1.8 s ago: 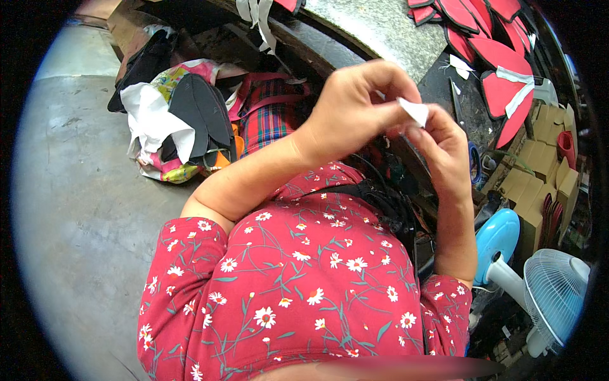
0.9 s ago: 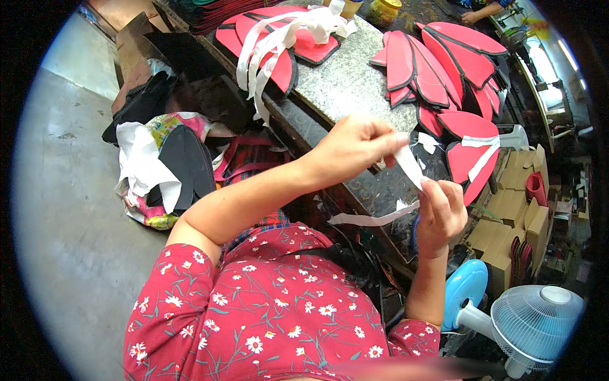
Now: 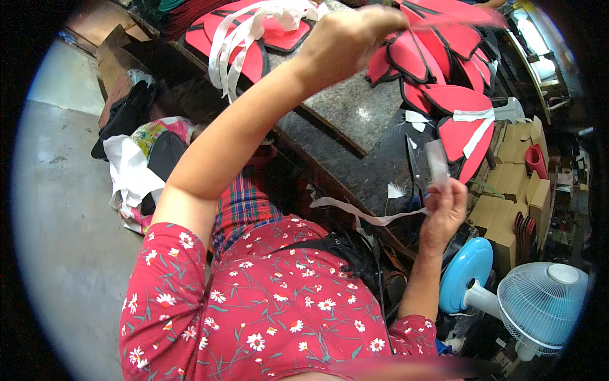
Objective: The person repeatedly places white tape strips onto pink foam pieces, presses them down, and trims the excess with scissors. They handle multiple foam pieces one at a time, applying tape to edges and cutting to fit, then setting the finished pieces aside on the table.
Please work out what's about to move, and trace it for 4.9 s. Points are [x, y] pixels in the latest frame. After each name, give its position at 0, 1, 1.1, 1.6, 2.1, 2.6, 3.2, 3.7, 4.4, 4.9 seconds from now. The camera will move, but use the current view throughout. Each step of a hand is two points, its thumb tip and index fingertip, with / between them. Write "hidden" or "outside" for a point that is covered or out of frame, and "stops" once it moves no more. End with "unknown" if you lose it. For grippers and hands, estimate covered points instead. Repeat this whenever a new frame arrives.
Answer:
white tape strip: [438, 181] [397, 138] [397, 139] [402, 141] [397, 141] [394, 136] [414, 124] [414, 138] [419, 144] [414, 154]
pink foam piece with black edging: [449, 18] [349, 105] [350, 105] [351, 107] [349, 106] [349, 106] [353, 104] [350, 97] [333, 101] [330, 107]
left hand: [386, 38]/[401, 28] [326, 145]/[332, 130] [327, 144]/[335, 128] [333, 132]/[339, 120] [327, 122]/[335, 107] [340, 142]/[350, 121] [345, 150]/[350, 127] [375, 158]/[380, 125] [367, 146]/[367, 121] [389, 149]/[391, 116]
right hand: [445, 184]/[443, 181] [375, 105]/[378, 108] [376, 106]/[378, 111] [392, 94]/[390, 99] [388, 101]/[386, 108] [376, 106]/[377, 112] [403, 99]/[405, 102] [394, 99]/[403, 101] [402, 113]/[404, 123] [404, 115]/[412, 114]

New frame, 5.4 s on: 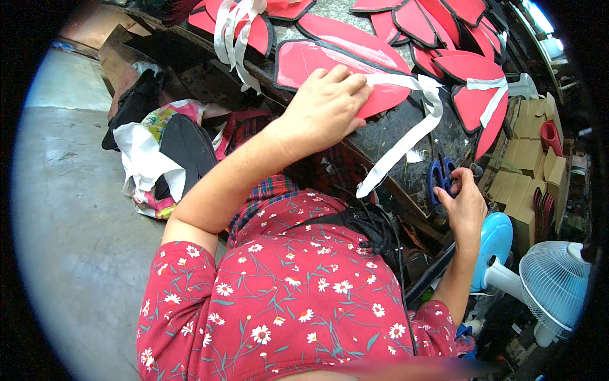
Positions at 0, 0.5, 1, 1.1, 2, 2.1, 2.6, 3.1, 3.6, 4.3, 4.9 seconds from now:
white tape strip: [433, 105] [432, 104] [427, 84] [400, 134] [349, 140] [350, 176] [425, 158] [392, 175] [398, 142] [375, 116] [383, 76]
blue-handled scissors: [440, 167] [480, 177] [449, 160] [439, 151] [446, 134] [436, 141] stops
left hand: [359, 124]/[369, 88] [423, 155]/[411, 130] [422, 79]/[420, 76] [422, 71]/[420, 71] [391, 89]/[401, 79] [406, 119]/[417, 105] [360, 182]/[366, 159] [359, 133]/[360, 124] [343, 148]/[345, 142] [329, 98]/[331, 73] [320, 93]/[317, 80]
right hand: [440, 191]/[455, 176] [470, 194]/[474, 188] [439, 174]/[465, 164] [431, 164]/[458, 154] [449, 150]/[463, 145] [450, 139]/[452, 139] [422, 119]/[407, 116] [398, 136]/[395, 126] [409, 129]/[404, 113] [380, 110]/[374, 115] [356, 44]/[361, 60]

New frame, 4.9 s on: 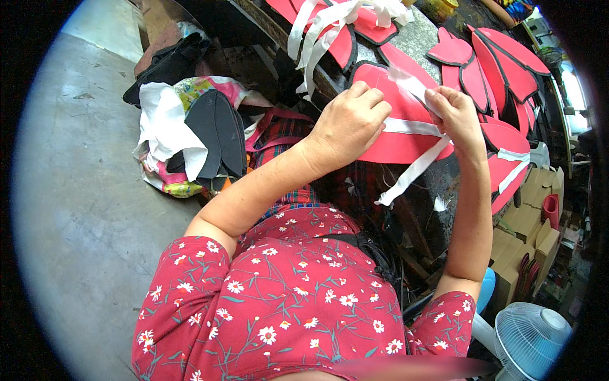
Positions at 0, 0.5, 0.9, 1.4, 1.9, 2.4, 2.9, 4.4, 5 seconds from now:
white tape strip: [440, 129] [440, 138] [449, 140] [464, 146] [468, 149] [484, 190] stops
pink foam piece with black edging: [400, 103] [400, 103] [406, 109] [409, 109] [407, 110] [400, 106] [393, 113] [442, 147] [519, 167]
blue-handled scissors: [467, 202] [467, 202] [467, 202] [467, 202] [467, 202] [467, 202] [482, 213] [477, 202] [477, 202]
left hand: [381, 124]/[383, 111] [399, 116]/[402, 90] [407, 113]/[409, 82] [410, 123]/[410, 94] [430, 143]/[430, 107] [436, 174]/[443, 131] [433, 166]/[443, 132] [458, 185]/[458, 173] [427, 133]/[435, 122]
right hand: [426, 90]/[423, 104] [425, 94]/[426, 112] [437, 128]/[438, 140] [452, 131]/[454, 142] [453, 131]/[455, 140] [470, 188]/[480, 186] [470, 228]/[473, 219] [458, 217]/[445, 168] [536, 189]/[544, 184]

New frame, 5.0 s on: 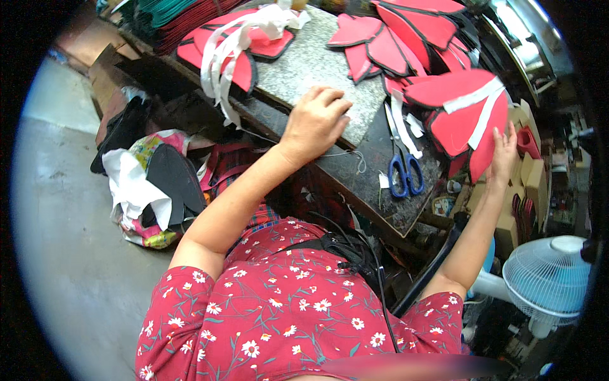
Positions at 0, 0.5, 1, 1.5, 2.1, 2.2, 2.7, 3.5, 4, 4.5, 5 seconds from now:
white tape strip: [401, 124] [401, 124] [398, 116] [324, 123] [368, 85] [375, 83] [366, 88] [422, 108] [357, 93] [385, 80] [347, 93]
pink foam piece with black edging: [466, 112] [444, 113] stops
pink foam piece with black edging: [386, 51] [386, 51] [386, 51] [386, 51] [386, 51] [386, 51] [382, 47] [335, 85] [324, 95] [330, 93] [324, 90]
left hand: [348, 117]/[351, 104] [340, 131]/[344, 118] [315, 194]/[323, 182] [330, 138]/[326, 127] [368, 55]/[369, 42] [388, 68]/[388, 51] [391, 63]/[386, 57] [298, 118]/[308, 105] [318, 138]/[312, 130] [329, 145]/[330, 127] [315, 136]/[315, 118]
right hand: [494, 127]/[503, 119] [423, 124]/[423, 115] [397, 94]/[403, 92] [344, 118]/[331, 122] [385, 83]/[369, 88] [393, 84]/[381, 87] [383, 83]/[373, 84] [441, 87]/[428, 98] [365, 79]/[359, 83] [397, 72]/[391, 77] [362, 91]/[359, 86]

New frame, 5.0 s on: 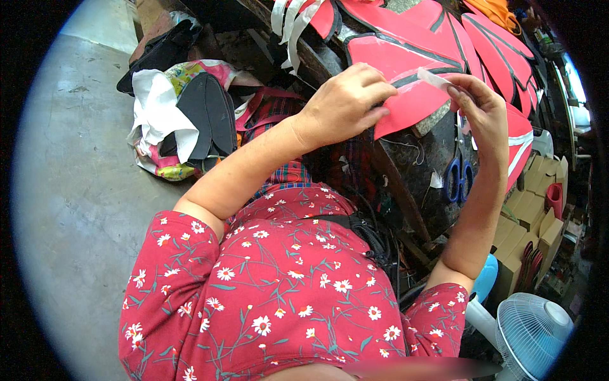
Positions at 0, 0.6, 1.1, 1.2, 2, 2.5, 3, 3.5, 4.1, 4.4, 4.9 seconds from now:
white tape strip: [436, 82] [405, 84] [423, 82] [420, 79] [421, 89] [432, 87] [429, 87] [427, 87] [427, 87] [443, 86] [445, 86]
pink foam piece with black edging: [403, 69] [399, 66] [399, 66] [400, 64] [389, 76] [388, 76] [383, 75] [391, 77] stops
left hand: [384, 111]/[392, 93] [381, 101]/[388, 88] [392, 123]/[402, 99] [396, 123]/[405, 97] [401, 109]/[410, 90] [411, 110]/[422, 88] [437, 123]/[441, 88] [410, 98]/[417, 86] [435, 95]/[441, 88] [438, 89]/[438, 85] [434, 90]/[438, 83]
right hand: [448, 86]/[444, 80] [413, 77]/[415, 78] [442, 76]/[446, 82] [444, 67]/[448, 75] [446, 91]/[450, 98] [445, 82]/[453, 88] [461, 170]/[475, 168] [458, 181]/[469, 173] [458, 103]/[465, 94] [455, 91]/[459, 91] [458, 89]/[462, 90]

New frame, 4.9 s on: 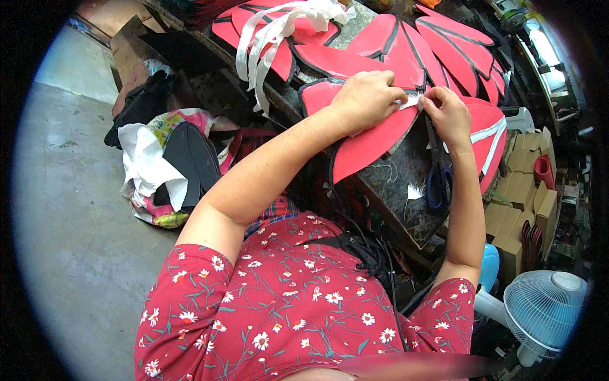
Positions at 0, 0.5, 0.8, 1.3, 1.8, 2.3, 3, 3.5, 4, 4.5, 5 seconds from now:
white tape strip: [407, 101] [379, 116] [379, 116] [379, 116] [379, 116] [379, 116] [379, 116] [404, 101] [393, 106] [383, 109] [379, 112]
glue jar with blue rim: outside outside outside [357, 2] [361, 4] [361, 2] [364, 6] [357, 21] hidden hidden hidden
left hand: [399, 107]/[402, 99] [397, 66]/[397, 62] outside [384, 3]/outside outside outside [389, 1]/outside [401, 109]/[406, 97] [392, 108]/[397, 105] [374, 119]/[376, 112] [369, 119]/[368, 111]
right hand: [422, 99]/[427, 99] [434, 64]/[439, 58] [377, 12]/outside [351, 10]/outside [344, 9]/outside [359, 14]/outside [391, 36]/[403, 22] [414, 103]/[418, 78] [416, 113]/[418, 90] [408, 126]/[397, 106] [396, 139]/[379, 123]

